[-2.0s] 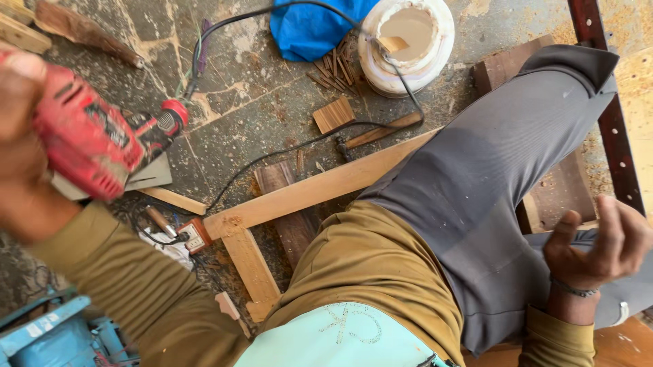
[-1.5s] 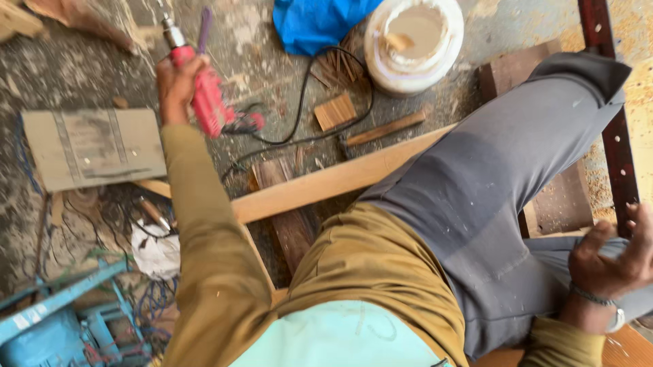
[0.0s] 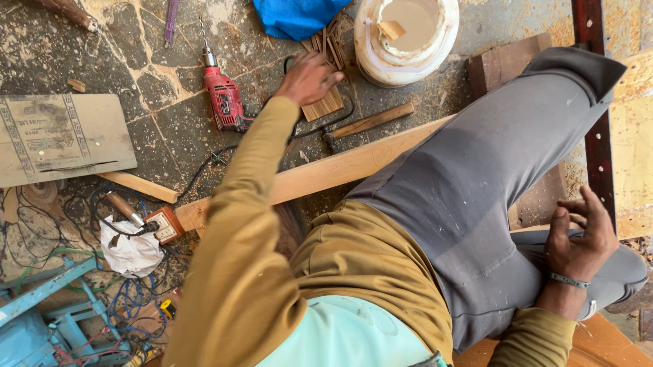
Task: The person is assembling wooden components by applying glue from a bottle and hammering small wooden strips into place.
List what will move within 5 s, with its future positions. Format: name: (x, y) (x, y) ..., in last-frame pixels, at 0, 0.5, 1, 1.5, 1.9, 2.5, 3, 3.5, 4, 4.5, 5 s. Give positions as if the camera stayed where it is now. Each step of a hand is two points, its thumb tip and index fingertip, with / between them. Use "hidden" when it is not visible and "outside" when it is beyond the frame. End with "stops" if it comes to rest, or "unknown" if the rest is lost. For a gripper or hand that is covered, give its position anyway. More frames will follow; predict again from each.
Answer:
bunch of small wooden strips: hidden hidden hidden hidden hidden hidden (296, 48) (313, 66) (320, 67) (517, 152) (563, 179)
small square wooden block: (323, 104) (330, 110) (324, 130) stops
left hand: (340, 79)/(328, 79) (326, 132)/(327, 91) (297, 63)/(294, 77) (317, 73)/(316, 70) (315, 71)/(326, 66) (304, 80)/(302, 50) (305, 43)/(299, 45) (314, 80)/(324, 65) (334, 64)/(331, 58) (533, 174)/(535, 171) (572, 197)/(576, 194)
right hand: (564, 204)/(581, 193) (561, 204)/(573, 192) (559, 204)/(572, 195) (555, 201)/(569, 192) (552, 202)/(566, 191) (551, 201)/(564, 190) (549, 201)/(563, 191) (547, 200)/(561, 190) (550, 203)/(561, 188) (518, 192)/(533, 176) (565, 205)/(572, 200)

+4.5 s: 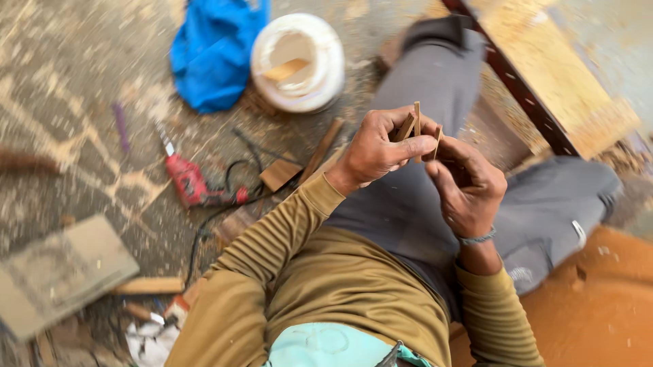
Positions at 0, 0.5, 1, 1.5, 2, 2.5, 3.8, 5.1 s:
bunch of small wooden strips: (413, 126) (477, 129) (484, 131) (473, 128) (480, 126) (476, 127) stops
left hand: (432, 139)/(437, 135) (492, 142)/(498, 137) (477, 96)/(501, 110) (466, 93)/(495, 110) (463, 89)/(495, 106) (474, 99)/(487, 110) (491, 114)/(508, 106) (484, 107)/(495, 114)
right hand: (431, 160)/(438, 140) (489, 151)/(494, 145) (488, 151)/(500, 135) (472, 147)/(481, 139) (481, 144)/(495, 137) (476, 143)/(489, 136) (476, 139)/(491, 126) (460, 142)/(478, 120)

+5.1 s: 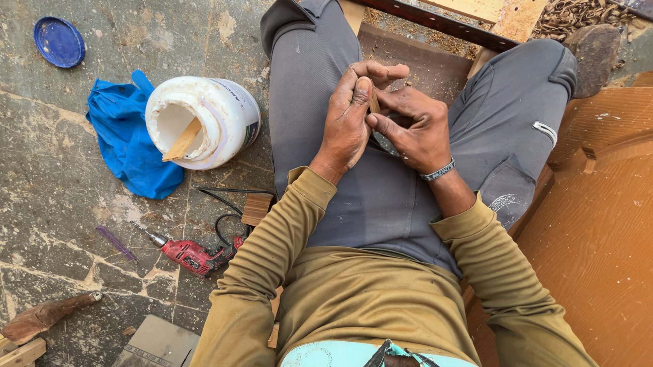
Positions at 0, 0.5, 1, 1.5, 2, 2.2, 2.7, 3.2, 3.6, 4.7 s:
bunch of small wooden strips: (372, 103) (390, 107) (389, 102) (392, 99) (393, 99) (392, 99) (384, 98) (381, 103) (379, 92) (400, 103)
left hand: (366, 77)/(385, 74) (383, 89)/(394, 66) (385, 96)/(392, 76) (389, 100)/(394, 76) (392, 100)/(397, 74) (391, 98)/(395, 72) (383, 88)/(386, 68) (374, 82)/(371, 64) (382, 86)/(374, 62) (398, 103)/(399, 76)
right hand: (367, 120)/(372, 89) (393, 122)/(390, 94) (383, 113)/(395, 96) (392, 108)/(398, 95) (394, 110)/(395, 93) (391, 109)/(393, 92) (378, 118)/(387, 86) (376, 116)/(382, 93) (381, 113)/(389, 89) (393, 122)/(395, 98)

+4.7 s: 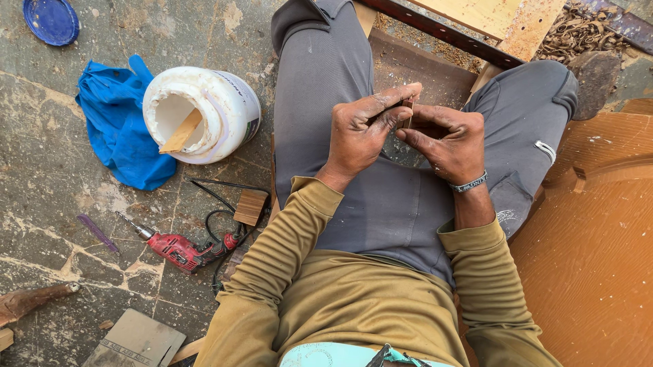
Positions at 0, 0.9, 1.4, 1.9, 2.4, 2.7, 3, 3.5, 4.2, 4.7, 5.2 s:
bunch of small wooden strips: (409, 113) (408, 107) (411, 118) (393, 103) (392, 105) (399, 106) (408, 100) (411, 105) (404, 107) (330, 88) (281, 125)
left hand: (408, 113)/(411, 86) (409, 107)/(412, 72) (410, 110)/(419, 90) (386, 90)/(387, 67) (378, 85)/(379, 64) (383, 86)/(384, 64) (396, 95)/(393, 68) (401, 102)/(394, 78) (398, 95)/(390, 76) (329, 102)/(319, 85) (186, 117)/(186, 130)
right hand: (400, 131)/(404, 107) (396, 124)/(405, 105) (401, 138)/(406, 114) (394, 120)/(405, 102) (381, 119)/(395, 96) (393, 108)/(403, 93) (407, 110)/(418, 92) (409, 113)/(418, 93) (417, 104)/(422, 88) (349, 98)/(353, 83) (290, 129)/(293, 114)

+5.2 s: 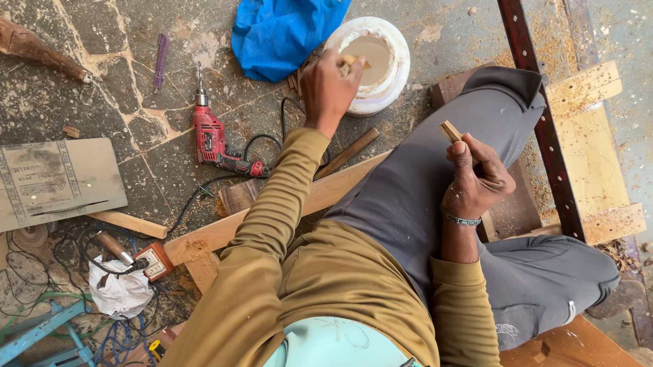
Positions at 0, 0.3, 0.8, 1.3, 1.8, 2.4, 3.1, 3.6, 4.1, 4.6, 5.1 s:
bunch of small wooden strips: (452, 134) (455, 134) (455, 135) (451, 134) (416, 81) (373, 62) (406, 61) (446, 86) (546, 145) (638, 199) (524, 189)
flat wooden glue stick: (352, 63) (368, 56) (358, 60) (352, 62) (301, 77) (290, 87) (307, 68) (360, 70) (357, 67) stops
wooden-handled hammer: (348, 153) (348, 153) (348, 153) (348, 153) (348, 153) (348, 153) (348, 153) (348, 153) (354, 148) (360, 143) (338, 135)
left hand: (358, 61)/(344, 67) (358, 48)/(362, 37) (358, 58)/(359, 50) (329, 48)/(328, 49) (253, 82)/(251, 83) (237, 96)/(233, 97) (264, 67)/(261, 68) (387, 64)/(383, 27) (434, 132)/(446, 107) (361, 152)/(354, 124) (343, 153)/(336, 126)
right hand: (459, 142)/(466, 135) (462, 143)/(468, 136) (463, 144)/(469, 136) (460, 144)/(467, 136) (427, 84)/(433, 76) (370, 61)/(376, 51) (420, 59)/(416, 57) (459, 90)/(458, 84) (441, 112)/(445, 105) (648, 211)/(648, 211) (533, 190)/(537, 190)

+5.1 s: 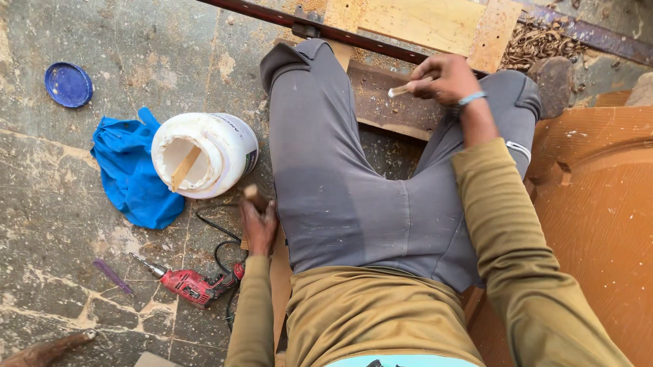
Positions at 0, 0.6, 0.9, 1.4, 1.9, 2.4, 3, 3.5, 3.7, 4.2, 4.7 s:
bunch of small wooden strips: (402, 90) (391, 96) (391, 97) (397, 96) (402, 95) stops
wooden-handled hammer: (254, 198) (252, 210) (353, 163) (449, 129) (442, 108) (431, 87) (436, 85) (459, 80) (471, 69) (458, 68) (446, 65)
left hand: (273, 202)/(248, 191) (275, 206)/(229, 217) (372, 164)/(324, 158) (452, 159)/(477, 154) (390, 100)/(387, 73) (398, 89)/(397, 84) (398, 89)/(392, 76) outside outside outside outside
right hand: (409, 82)/(412, 77) (389, 91)/(396, 79) (390, 95)/(398, 86) (463, 92)/(408, 90) (437, 91)/(454, 68) (420, 83)/(433, 61) (424, 83)/(442, 59) (467, 77)/(436, 82) (481, 71)/(448, 76) (472, 69)/(438, 78) (432, 86)/(438, 68)

